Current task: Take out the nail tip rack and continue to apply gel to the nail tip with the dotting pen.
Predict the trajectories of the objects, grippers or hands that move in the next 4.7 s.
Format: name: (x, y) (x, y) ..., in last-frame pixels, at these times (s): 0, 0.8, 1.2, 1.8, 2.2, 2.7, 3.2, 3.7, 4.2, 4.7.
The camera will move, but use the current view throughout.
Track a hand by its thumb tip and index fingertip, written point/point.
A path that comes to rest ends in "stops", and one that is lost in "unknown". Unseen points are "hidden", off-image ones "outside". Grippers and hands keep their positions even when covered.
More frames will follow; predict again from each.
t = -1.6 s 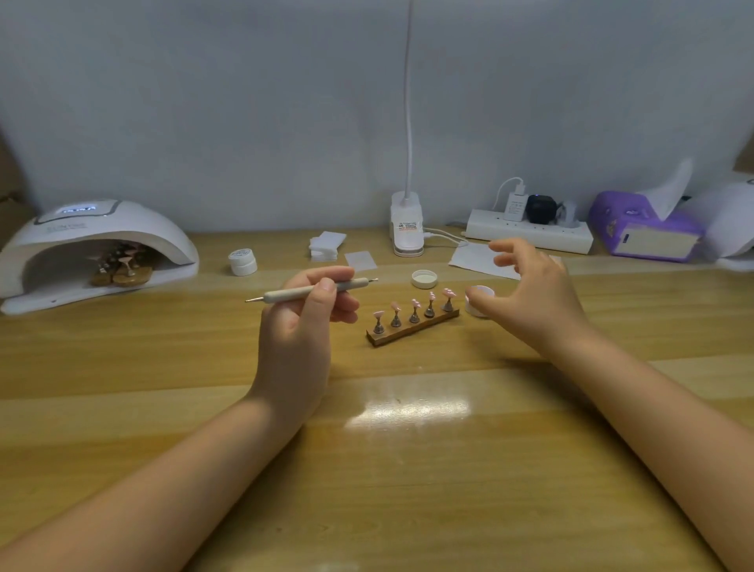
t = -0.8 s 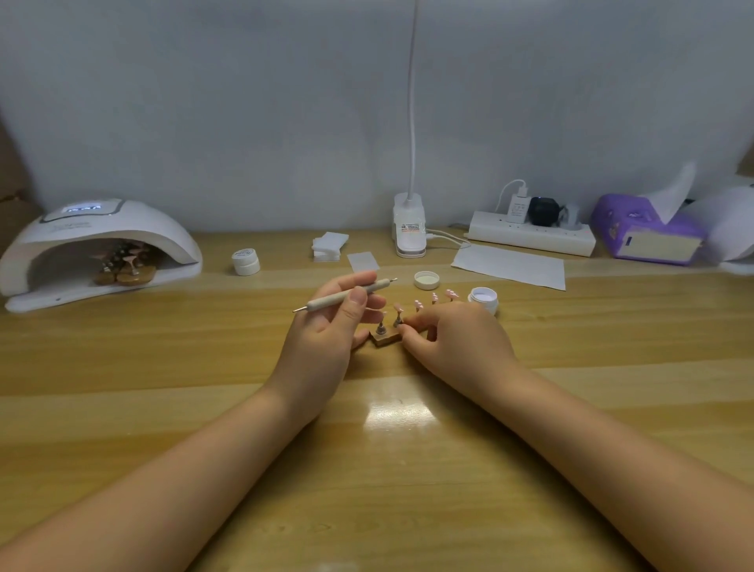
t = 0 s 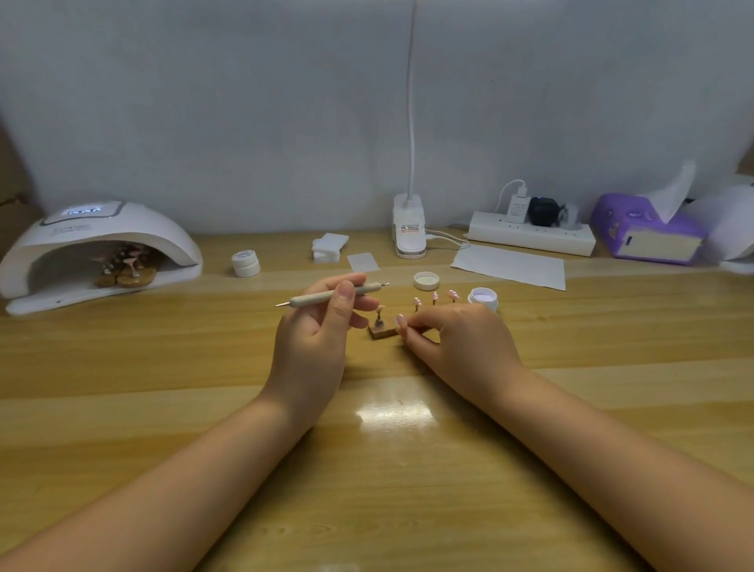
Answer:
white dotting pen: (333, 295) (336, 309) (341, 317) stops
pink nail tip on metal stand: (402, 323) (405, 312) (403, 312) (402, 313) (403, 313) stops
left hand: (345, 282)/(368, 278) (367, 296)/(377, 292) (372, 305)/(385, 301) (373, 307)/(386, 301) (373, 306)/(385, 302) (372, 304)/(383, 299) (366, 304)/(379, 299) (374, 308)/(386, 303) (371, 307)/(384, 303) (369, 302)/(382, 298)
right hand: (400, 315)/(400, 327) (402, 313)/(398, 315) (402, 315)/(398, 313) (403, 315)/(397, 311) (402, 315)/(395, 313) (402, 315)/(396, 311) stops

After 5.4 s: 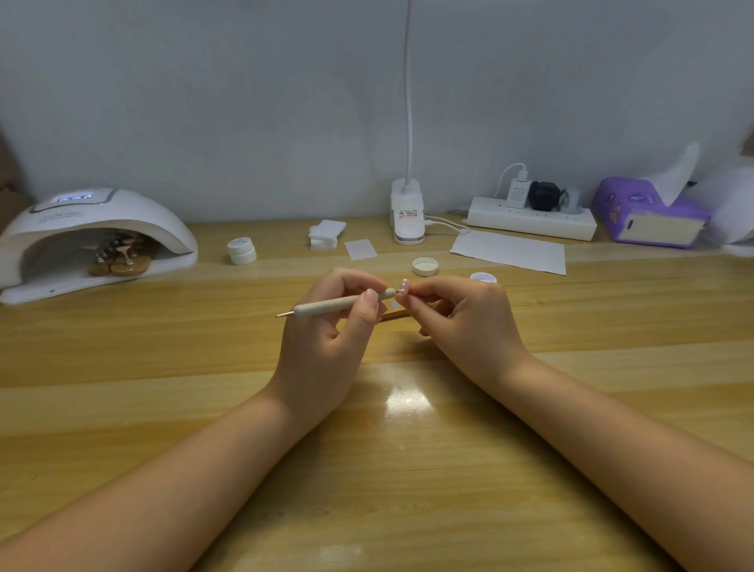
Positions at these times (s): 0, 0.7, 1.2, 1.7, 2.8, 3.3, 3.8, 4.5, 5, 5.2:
white dotting pen: (339, 303) (335, 301) (338, 317) (347, 322) (344, 316) stops
left hand: (374, 290)/(386, 287) (367, 285)/(380, 282) (376, 292)/(387, 292) (383, 304)/(392, 294) (377, 299)/(391, 292) (379, 297)/(391, 289) (375, 294)/(386, 285) stops

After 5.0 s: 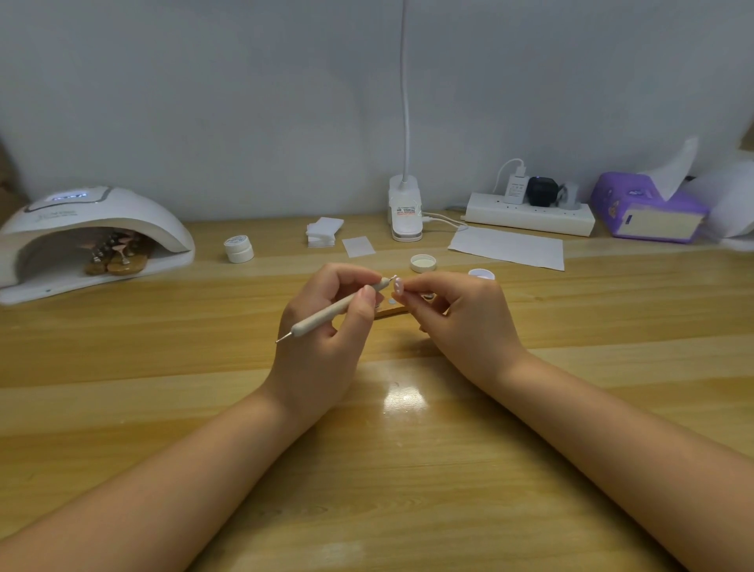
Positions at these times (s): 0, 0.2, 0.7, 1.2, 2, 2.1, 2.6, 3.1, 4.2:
white dotting pen: (336, 308) (340, 309) (338, 309) (334, 308) (338, 308) (337, 309) (336, 312) (326, 287) (335, 287)
left hand: (370, 287)/(380, 278) (372, 288)/(383, 279) (370, 291)/(382, 281) (365, 284)/(378, 278) (372, 288)/(382, 281) (372, 288)/(382, 280) (370, 294)/(383, 287) (348, 268)/(355, 247) (351, 277)/(358, 258)

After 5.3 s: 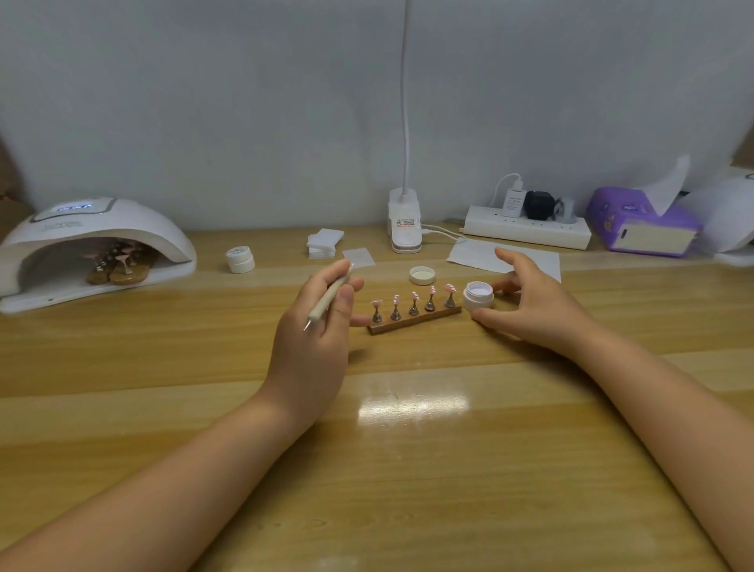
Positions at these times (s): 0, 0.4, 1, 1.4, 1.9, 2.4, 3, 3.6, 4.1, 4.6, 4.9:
white dotting pen: (329, 297) (319, 273) (333, 263) (329, 264) (302, 251) (300, 250) (302, 270) (328, 292) (337, 298) stops
wooden nail tip rack: (415, 320) (415, 320) (415, 320) (415, 320) (415, 320) (415, 320) (415, 320) (415, 320) (378, 328) (427, 309) (427, 306)
pink nail tip on metal stand: (377, 311) (377, 311) (377, 311) (377, 311) (377, 311) (377, 311) (377, 311) (377, 311) (377, 311) (388, 324) (390, 326)
open white gel jar: (478, 296) (467, 271) (395, 295) (388, 296) (386, 286) (387, 290) (487, 268) (497, 292) stops
left hand: (345, 284)/(351, 259) (343, 257)/(364, 257) (362, 258)/(373, 270) (357, 256)/(372, 267) (305, 230)/(335, 248) (311, 242)/(336, 238) (326, 255)/(344, 238) (343, 284)/(356, 268) (355, 290)/(363, 269) (356, 296)/(371, 270) (357, 294)/(369, 271)
right hand: (468, 311)/(492, 245) (453, 286)/(482, 216) (389, 318)/(398, 221) (383, 321)/(391, 222) (370, 311)/(403, 214) (371, 313)/(405, 216) (470, 280)/(508, 225) (487, 262)/(493, 248) (383, 321)/(385, 329) (384, 323)/(383, 320) (386, 324)/(379, 323)

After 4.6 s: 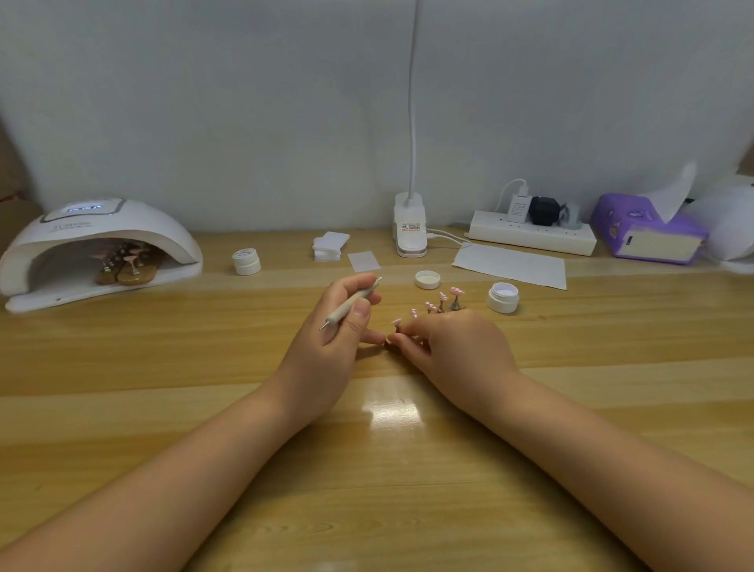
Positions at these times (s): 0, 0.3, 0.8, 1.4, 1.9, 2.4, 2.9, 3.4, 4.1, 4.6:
white dotting pen: (351, 303) (351, 302) (337, 306) (323, 303) (335, 317) stops
wooden nail tip rack: (435, 314) (435, 311) (401, 329) stops
pink nail tip on metal stand: (397, 328) (398, 331) (402, 329) (403, 304) stops
left hand: (364, 300)/(378, 274) (365, 298)/(377, 275) (358, 292)/(363, 273) (364, 287)/(372, 293) (375, 303)/(382, 298) (376, 301)/(383, 297) (375, 301)/(383, 297) (373, 299)/(381, 293) (376, 305)/(385, 300) (376, 304)/(385, 300)
right hand: (390, 327)/(389, 324) (393, 328)/(385, 326) (401, 325)/(398, 329) (400, 309)/(397, 304) stops

